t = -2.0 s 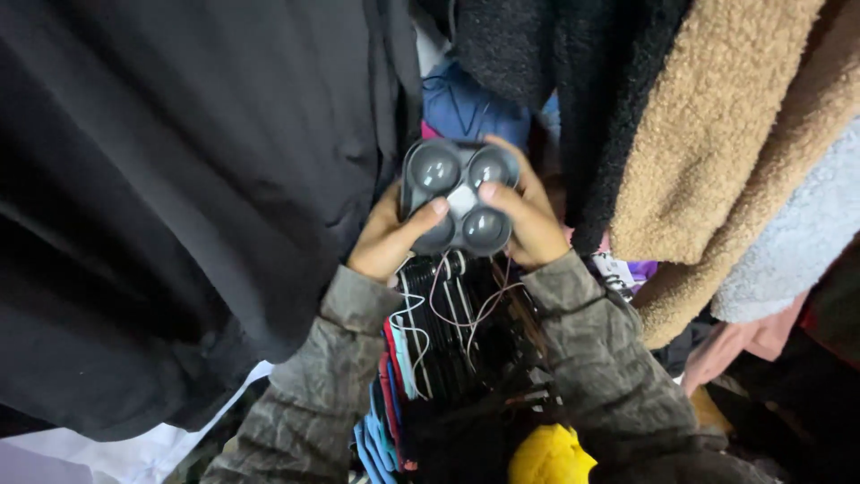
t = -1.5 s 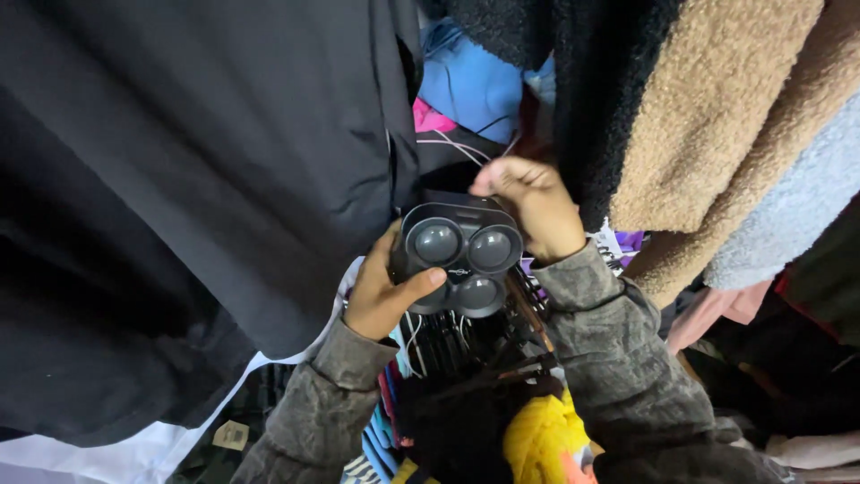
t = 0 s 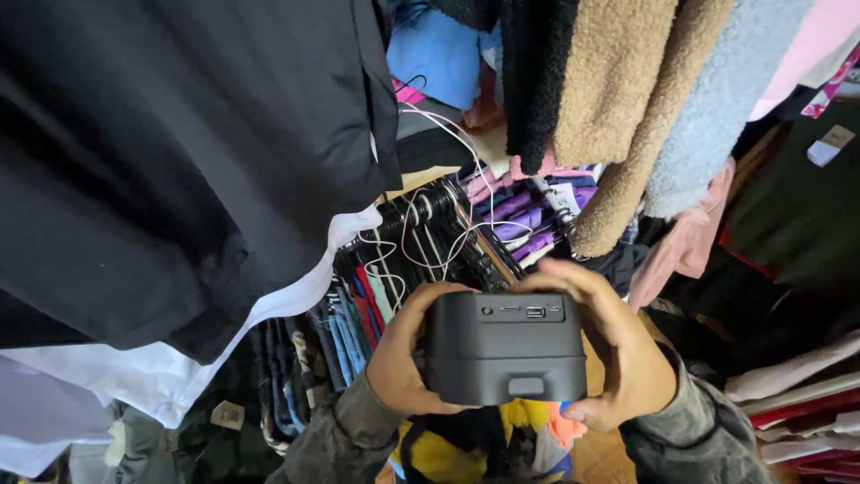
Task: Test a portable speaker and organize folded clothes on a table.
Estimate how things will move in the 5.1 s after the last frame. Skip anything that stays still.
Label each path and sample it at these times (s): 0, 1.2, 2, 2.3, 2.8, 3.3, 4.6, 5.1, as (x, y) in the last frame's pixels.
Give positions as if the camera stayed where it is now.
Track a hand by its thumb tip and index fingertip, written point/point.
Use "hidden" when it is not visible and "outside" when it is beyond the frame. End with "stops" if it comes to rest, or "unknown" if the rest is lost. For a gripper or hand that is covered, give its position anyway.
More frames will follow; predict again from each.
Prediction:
black portable speaker: (505, 347) (501, 362) (509, 361) (509, 359) (514, 354) (515, 345) (516, 361) (513, 383)
left hand: (473, 404)/(464, 287) (473, 404)/(455, 298) (477, 397)/(467, 304) (477, 397)/(468, 302) (478, 380)/(472, 304) (479, 370)/(474, 303) (475, 383)/(486, 361) (479, 414)/(484, 395)
right hand: (566, 421)/(552, 259) (555, 424)/(533, 304) (568, 422)/(545, 308) (570, 420)/(547, 307) (568, 418)/(554, 311) (565, 407)/(561, 314) (572, 429)/(576, 369) (570, 451)/(569, 406)

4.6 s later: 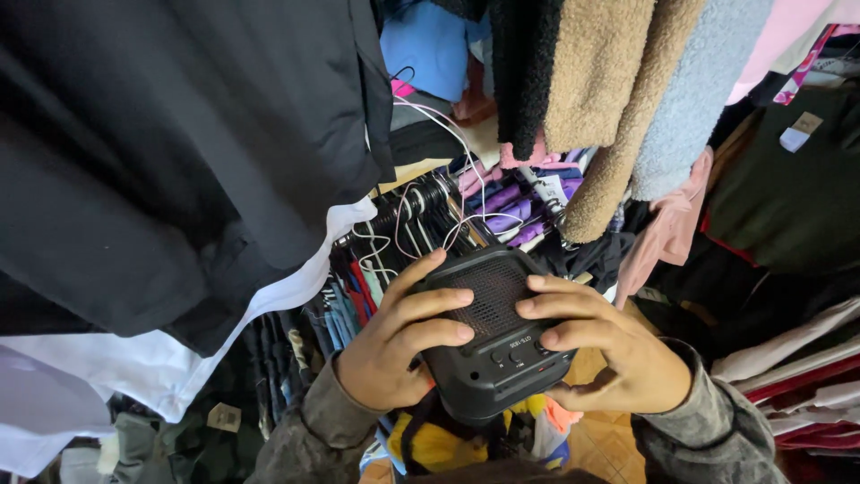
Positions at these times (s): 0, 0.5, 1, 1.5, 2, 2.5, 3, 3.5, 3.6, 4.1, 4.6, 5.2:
black portable speaker: (492, 333) (489, 354) (485, 359) (496, 365) (495, 338) (482, 322) (486, 318) (489, 318) (489, 319) (490, 320) (488, 315) (472, 297)
left hand: (454, 357)/(463, 332) (458, 386)/(461, 363) (451, 383)/(452, 360) (475, 391)/(455, 334) (469, 363)/(456, 306) (458, 350)/(444, 288) (459, 341)/(446, 285) (461, 341)/(452, 285) (461, 340)/(451, 282) (454, 342)/(454, 272) (453, 356)/(450, 257) (457, 345)/(444, 304)
right hand: (547, 398)/(547, 336) (545, 418)/(541, 370) (545, 433)/(533, 369) (548, 432)/(524, 342) (545, 398)/(523, 313) (529, 380)/(507, 294) (532, 378)/(513, 292) (534, 378)/(519, 294) (535, 378)/(519, 293) (536, 375)/(516, 285) (534, 375)/(517, 265) (549, 371)/(522, 238)

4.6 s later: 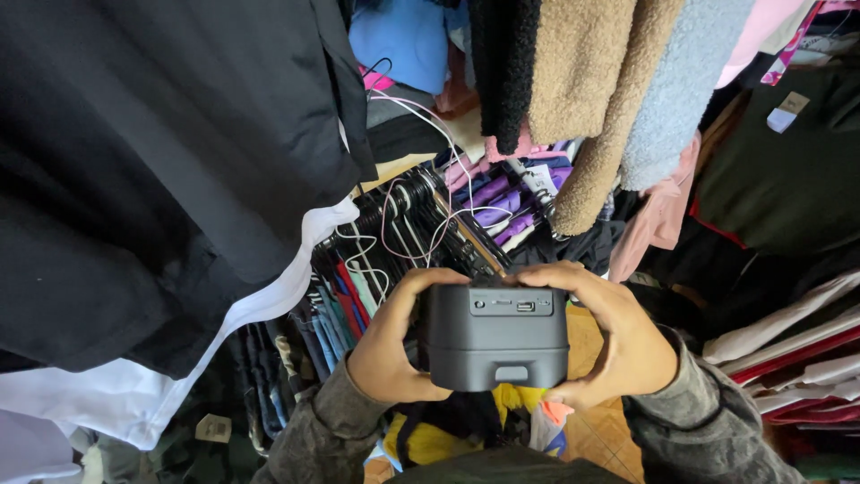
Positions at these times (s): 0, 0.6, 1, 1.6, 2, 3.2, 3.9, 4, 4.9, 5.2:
black portable speaker: (497, 336) (480, 320) (493, 336) (489, 347) (492, 344) (464, 339) (453, 323) stops
left hand: (460, 381)/(452, 273) (464, 368)/(450, 329) (476, 376)/(486, 379) (471, 385)/(481, 393) (470, 385)/(485, 391) (461, 396)/(434, 299) (440, 381)/(422, 282) (439, 381)/(422, 284) (438, 390)/(421, 282) (437, 390)/(421, 282)
right hand: (550, 400)/(526, 280) (571, 404)/(532, 253) (567, 354)/(514, 262) (573, 390)/(511, 267) (552, 382)/(507, 270) (523, 308)/(489, 281) (507, 355)/(479, 279) (509, 355)/(477, 278) (511, 368)/(478, 278) (512, 365)/(481, 278)

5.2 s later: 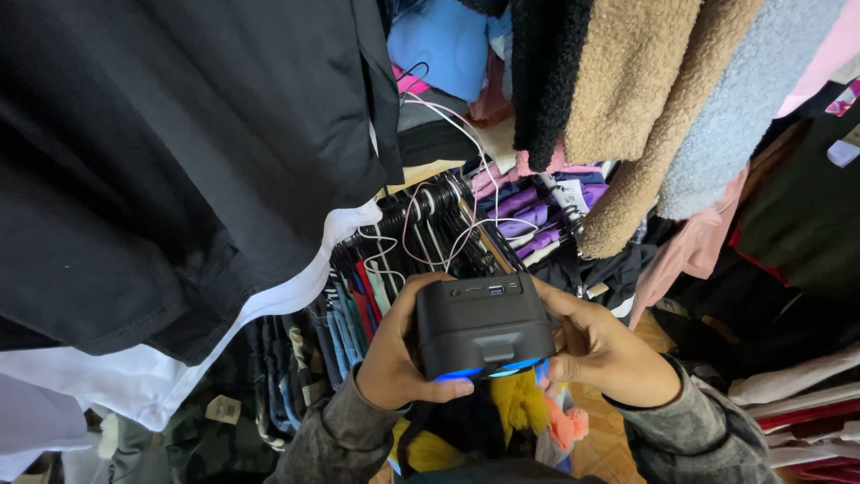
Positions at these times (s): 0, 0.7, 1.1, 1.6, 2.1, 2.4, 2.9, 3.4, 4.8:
black portable speaker: (482, 327) (481, 330) (480, 331) (481, 332) (480, 335) (482, 339) (483, 335) (493, 348) (500, 374)
left hand: (463, 389)/(453, 280) (461, 393)/(449, 286) (460, 396)/(448, 285) (460, 398)/(448, 288) (459, 401)/(449, 289) (462, 402)/(450, 292) (463, 395)/(452, 288) (473, 409)/(461, 301) (474, 439)/(484, 354)
right hand: (542, 371)/(514, 281) (539, 374)/(513, 282) (537, 378)/(510, 282) (537, 380)/(509, 285) (537, 385)/(509, 286) (540, 389)/(513, 286) (536, 383)/(512, 290) (559, 403)/(525, 272) (563, 439)/(531, 353)

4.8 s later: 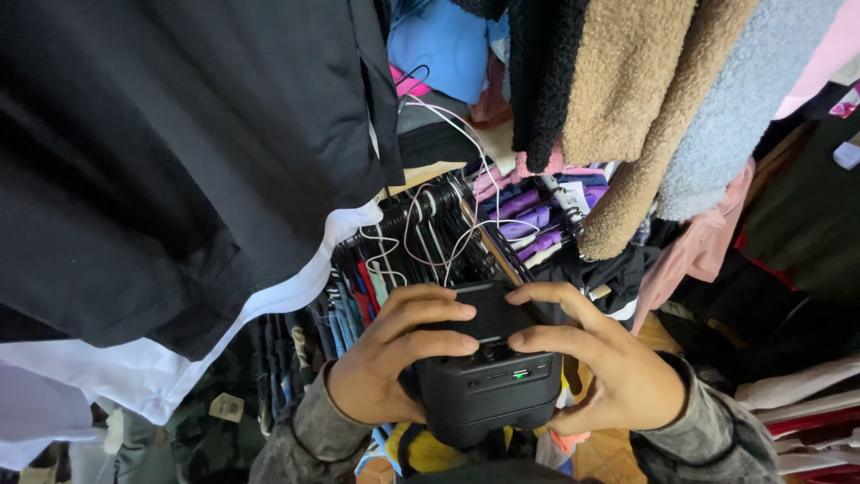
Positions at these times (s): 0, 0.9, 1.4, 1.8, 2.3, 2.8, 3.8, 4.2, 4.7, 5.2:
black portable speaker: (486, 363) (483, 393) (477, 375) (470, 373) (472, 364) (473, 358) (475, 366) (472, 370) (471, 370) (481, 359)
left hand: (459, 426)/(469, 343) (458, 461)/(466, 384) (446, 412)/(465, 418) (436, 409)/(457, 415) (441, 403)/(462, 403) (440, 397)/(462, 394) (441, 398)/(465, 392) (446, 428)/(460, 394) (449, 407)/(473, 401) (476, 440)/(485, 445)
right hand: (547, 428)/(517, 343) (544, 453)/(515, 378) (529, 431)/(533, 383) (524, 432)/(527, 401) (522, 417)/(532, 381) (529, 414)/(525, 377) (529, 423)/(520, 388) (536, 432)/(515, 395) (530, 424)/(525, 373) (542, 400)/(566, 378)

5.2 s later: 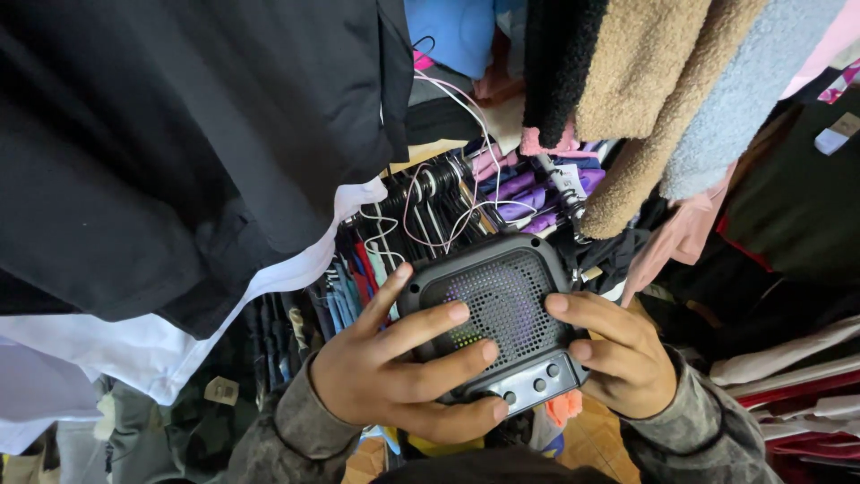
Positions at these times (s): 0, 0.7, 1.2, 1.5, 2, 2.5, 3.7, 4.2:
black portable speaker: (493, 327) (494, 329) (491, 314) (486, 353) (488, 358) (482, 357) (487, 349) (488, 352)
left hand: (489, 404)/(503, 405) (487, 402)/(503, 404) (473, 373)/(492, 364) (462, 433)/(472, 306) (462, 426)/(474, 314) (463, 416)/(478, 357) (461, 390)/(495, 373) (461, 399)/(497, 375)
right hand: (549, 369)/(577, 343) (548, 370)/(580, 355) (544, 366)/(542, 350) (544, 397)/(510, 298) (542, 405)/(504, 309) (549, 415)/(529, 344) (554, 404)/(546, 346) (552, 404)/(546, 347)

